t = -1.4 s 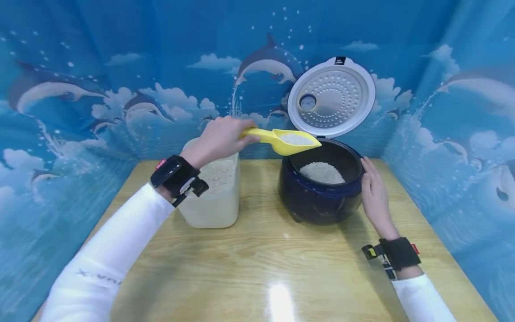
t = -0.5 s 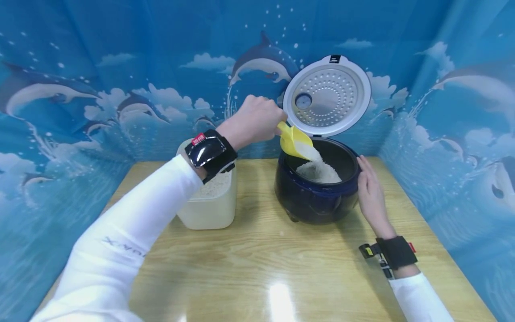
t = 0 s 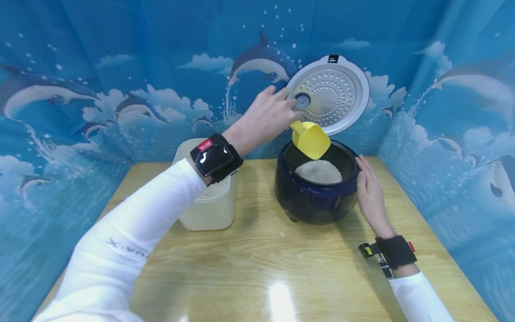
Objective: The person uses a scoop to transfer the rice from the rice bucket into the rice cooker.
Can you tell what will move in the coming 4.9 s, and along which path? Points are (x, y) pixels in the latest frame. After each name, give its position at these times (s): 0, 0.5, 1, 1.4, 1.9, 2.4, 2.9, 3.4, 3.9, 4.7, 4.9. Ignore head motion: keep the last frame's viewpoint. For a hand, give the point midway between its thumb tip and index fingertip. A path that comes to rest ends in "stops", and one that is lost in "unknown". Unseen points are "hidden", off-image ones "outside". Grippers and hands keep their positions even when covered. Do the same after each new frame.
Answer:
yellow plastic rice scoop: (308, 139) (304, 144) (292, 150) (289, 143) (235, 121) (187, 134) (184, 168) (191, 187) (195, 191) (199, 192) (202, 190)
left hand: (294, 118) (287, 128) (272, 145) (262, 141) (202, 131) (153, 144) (158, 168) (173, 183) (178, 189) (181, 191) (184, 194)

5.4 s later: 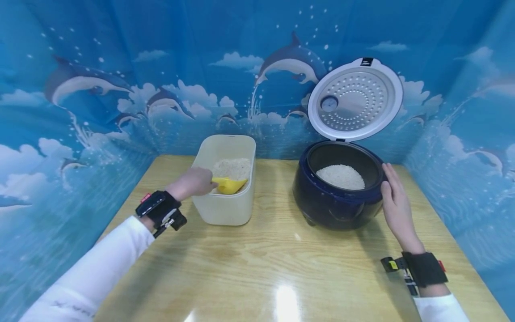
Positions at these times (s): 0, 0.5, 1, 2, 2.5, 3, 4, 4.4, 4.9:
yellow plastic rice scoop: (226, 185) (227, 184) (228, 183) (224, 165) (218, 164) (218, 157) (232, 149) (262, 145) (292, 148)
left hand: (211, 189) (213, 189) (213, 185) (204, 176) (195, 180) (193, 179) (206, 170) (233, 158) (261, 151)

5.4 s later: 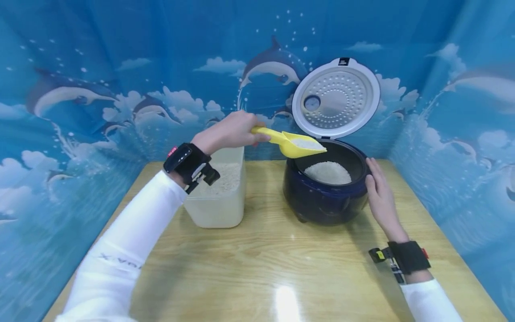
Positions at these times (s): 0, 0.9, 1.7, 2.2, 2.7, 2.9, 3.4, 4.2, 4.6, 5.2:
yellow plastic rice scoop: (294, 144) (302, 146) (315, 137) (303, 127) (274, 126) (256, 124) (212, 133) (197, 176) (198, 188) (208, 188)
left hand: (266, 140) (295, 128) (303, 118) (279, 117) (242, 125) (223, 128) (182, 140) (180, 171) (187, 178) (193, 188)

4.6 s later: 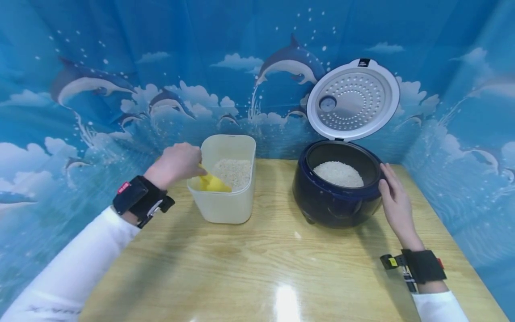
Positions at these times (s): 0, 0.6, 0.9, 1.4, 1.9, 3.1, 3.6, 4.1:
yellow plastic rice scoop: (211, 183) (219, 184) (221, 182) (224, 180) (225, 179) (225, 165) (217, 161) (210, 153)
left hand: (201, 173) (206, 183) (207, 184) (213, 187) (214, 182) (209, 172) (196, 173) (187, 170)

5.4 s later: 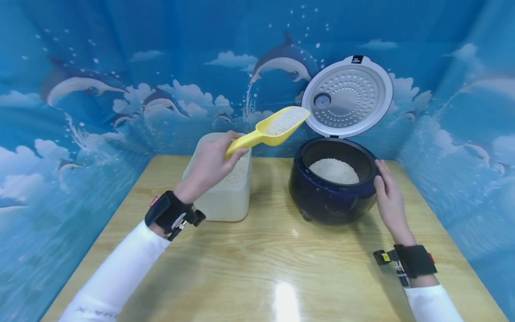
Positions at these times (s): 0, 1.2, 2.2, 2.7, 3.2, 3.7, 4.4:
yellow plastic rice scoop: (272, 131) (306, 152) (322, 143) (305, 137) (248, 133) (203, 154) (200, 182)
left hand: (244, 144) (288, 138) (308, 127) (277, 138) (221, 141) (184, 153) (191, 172)

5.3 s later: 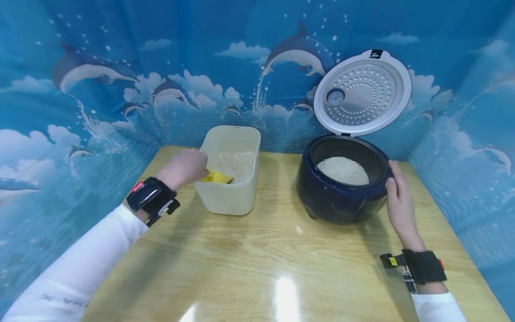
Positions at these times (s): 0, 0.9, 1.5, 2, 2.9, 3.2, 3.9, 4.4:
yellow plastic rice scoop: (213, 178) (223, 174) (225, 173) (225, 172) (223, 160) (223, 157) (217, 146) (219, 143)
left hand: (202, 176) (211, 177) (212, 178) (212, 174) (208, 166) (205, 166) (195, 165) (197, 160)

